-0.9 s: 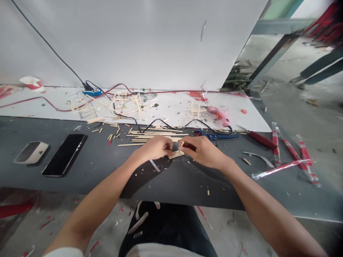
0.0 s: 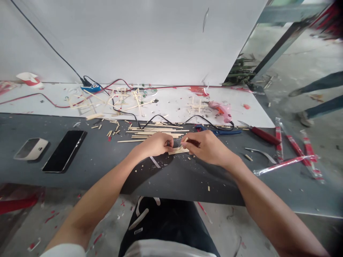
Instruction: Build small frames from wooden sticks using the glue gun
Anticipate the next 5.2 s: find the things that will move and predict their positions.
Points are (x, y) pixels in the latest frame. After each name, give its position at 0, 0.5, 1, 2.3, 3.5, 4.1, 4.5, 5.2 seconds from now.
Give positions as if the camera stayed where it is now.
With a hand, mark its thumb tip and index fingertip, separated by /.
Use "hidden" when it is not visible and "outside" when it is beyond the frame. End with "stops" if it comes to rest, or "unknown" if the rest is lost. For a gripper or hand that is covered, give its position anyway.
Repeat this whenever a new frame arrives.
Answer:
flat panel of joined sticks: (178, 151) (178, 151) (179, 150) (181, 150) (180, 124) (178, 126) (179, 141) (179, 144)
single wooden stick: (183, 143) (183, 144) (185, 141) (183, 142) (182, 140) (185, 140) (184, 136) (185, 133)
left hand: (171, 149)/(170, 150) (170, 148)/(170, 150) (171, 149)/(169, 149) (176, 155)/(169, 151) (170, 126)/(168, 125) (175, 129)/(169, 133) (177, 137)/(169, 144) (174, 144)/(168, 144)
right hand: (183, 143)/(184, 148) (185, 142)/(183, 149) (183, 142)/(183, 148) (190, 134)/(187, 137) (190, 128)/(187, 127) (187, 137)/(187, 131) (184, 139)/(182, 140) (182, 134)/(183, 140)

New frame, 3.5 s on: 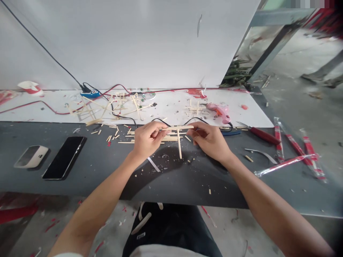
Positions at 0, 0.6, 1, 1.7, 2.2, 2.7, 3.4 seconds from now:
flat panel of joined sticks: (178, 128) (176, 130) (178, 145) (179, 148) (180, 149) stops
single wooden stick: (179, 144) (182, 145) (181, 141) (183, 137) (203, 125) (183, 142) (164, 124)
left hand: (168, 130)/(166, 129) (173, 132)/(168, 136) (175, 140)/(168, 147) (174, 147)/(167, 147) (172, 144)/(169, 144) (185, 149)/(178, 153) (168, 125)/(169, 131)
right hand: (188, 131)/(186, 130) (186, 141)/(185, 135) (183, 142)/(181, 144) (181, 137)/(182, 144) (199, 125)/(199, 127) (177, 140)/(187, 147) (203, 145)/(215, 142)

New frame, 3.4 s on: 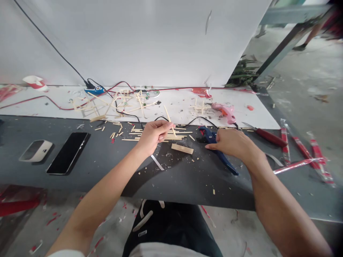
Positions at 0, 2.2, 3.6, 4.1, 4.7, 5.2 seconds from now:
pink hot glue gun: (224, 111) hidden (202, 135) (231, 108) (223, 117) (221, 120)
single wooden stick: (170, 121) (157, 114) (165, 118) (180, 131) (184, 133) (187, 138)
left hand: (174, 123)/(174, 129) (163, 117)/(162, 123) (170, 123)/(169, 129) (182, 136)/(182, 138) (186, 137)/(185, 141) (179, 143)/(180, 143)

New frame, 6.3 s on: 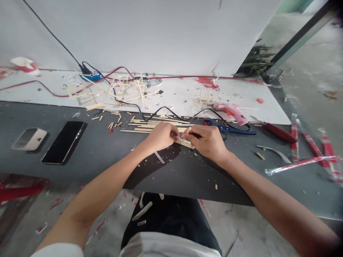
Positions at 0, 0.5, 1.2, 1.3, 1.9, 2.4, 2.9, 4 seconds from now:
small wooden stick frame: (205, 98) (205, 98) (205, 98) (205, 98) (205, 98) (205, 98) (205, 98) (197, 140)
left hand: (176, 136)/(177, 140) (176, 137)/(177, 140) (175, 132)/(177, 135) (173, 125)/(177, 128) (168, 120)/(174, 118) (172, 114)/(167, 122) (164, 110)/(163, 117) (174, 123)/(183, 130)
right hand: (183, 134)/(187, 140) (182, 134)/(186, 140) (187, 134)/(188, 128) (190, 132)/(190, 127) (213, 113)/(209, 123) (238, 100)/(236, 117) (225, 98)/(222, 97) (245, 122)/(244, 119)

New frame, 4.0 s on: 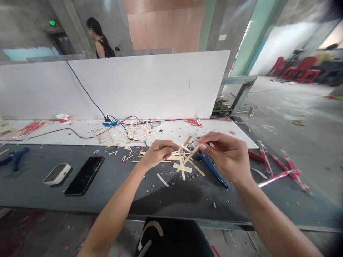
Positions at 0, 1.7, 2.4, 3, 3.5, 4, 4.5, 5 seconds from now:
pink hot glue gun: hidden hidden (208, 142) (209, 143) (210, 143) (208, 142) (211, 130) (211, 140)
small wooden stick frame: (186, 157) (175, 155) (176, 158) (177, 159) (177, 158) (177, 158) (176, 158) (168, 156)
left hand: (174, 149)/(179, 153) (173, 148)/(172, 153) (173, 151)/(170, 157) (175, 151)/(170, 157) (175, 151)/(171, 156) (175, 151)/(170, 157) (175, 150)/(174, 155) (173, 145)/(171, 152)

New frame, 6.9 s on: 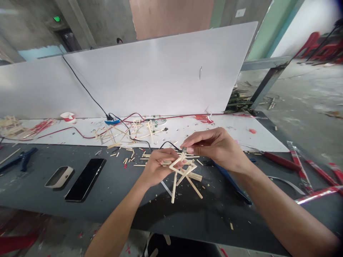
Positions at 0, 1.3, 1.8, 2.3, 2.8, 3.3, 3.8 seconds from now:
small wooden stick frame: (183, 173) (182, 171) (182, 171) (180, 168) (180, 163) (160, 143) (144, 137)
left hand: (184, 165)/(186, 167) (184, 164)/(185, 168) (184, 164)/(185, 167) (183, 163)/(181, 166) (181, 156)/(182, 158) (163, 142)/(164, 144) (146, 133)/(147, 136)
right hand: (185, 149)/(183, 146) (188, 150)/(186, 147) (188, 150)/(186, 148) (191, 142)/(188, 140) (210, 120)/(206, 119) (255, 100)/(272, 86) (202, 125)/(200, 126)

